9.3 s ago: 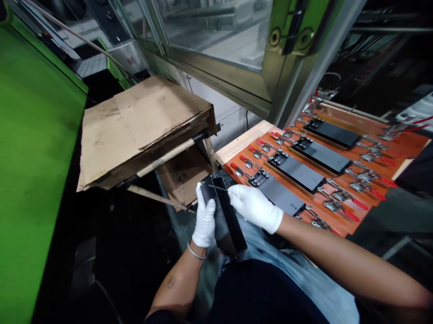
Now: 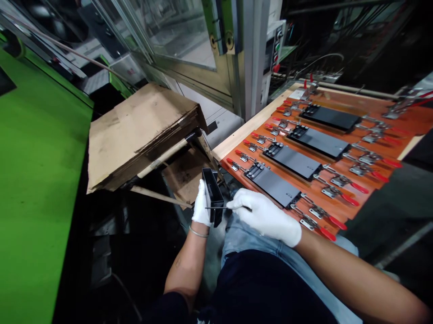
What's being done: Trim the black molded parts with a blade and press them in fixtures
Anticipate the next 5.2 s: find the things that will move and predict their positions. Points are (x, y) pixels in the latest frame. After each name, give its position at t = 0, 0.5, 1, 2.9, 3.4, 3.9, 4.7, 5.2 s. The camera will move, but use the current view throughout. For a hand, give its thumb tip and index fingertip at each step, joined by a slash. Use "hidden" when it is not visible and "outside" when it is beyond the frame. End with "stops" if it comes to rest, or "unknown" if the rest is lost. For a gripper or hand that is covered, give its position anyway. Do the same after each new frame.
black molded plastic housing: hidden hidden (208, 192) hidden (218, 203) (220, 203) (213, 200) (210, 197)
thin metal trimming blade: (219, 208) (219, 219) (223, 199) (223, 209) (234, 182) (216, 180) (203, 181) (210, 172)
right hand: (234, 205)/(228, 212) (236, 214)/(229, 222) (238, 205)/(231, 207) (242, 202)/(236, 209) (239, 187)/(234, 187) (224, 187)/(225, 196) (210, 189)/(209, 197) (216, 183)/(215, 185)

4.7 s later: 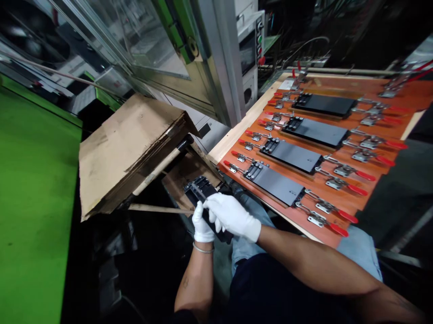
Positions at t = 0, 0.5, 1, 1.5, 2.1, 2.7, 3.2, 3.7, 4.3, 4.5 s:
black molded plastic housing: (214, 210) (210, 208) (207, 207) (209, 210) (215, 210) (210, 202) (194, 193) (189, 194) (191, 205) (187, 204)
thin metal trimming blade: (200, 193) (208, 181) (200, 183) (216, 172) (209, 180) (209, 188) (210, 197) (228, 185) (229, 203) (225, 208)
right hand: (209, 201)/(209, 210) (215, 192)/(214, 194) (212, 191)/(212, 187) (221, 183)/(219, 189) (214, 191)/(212, 198) (215, 201)/(216, 213) (220, 206)/(226, 220) (238, 199)/(235, 201) (243, 211)/(235, 215) (242, 215)/(233, 221)

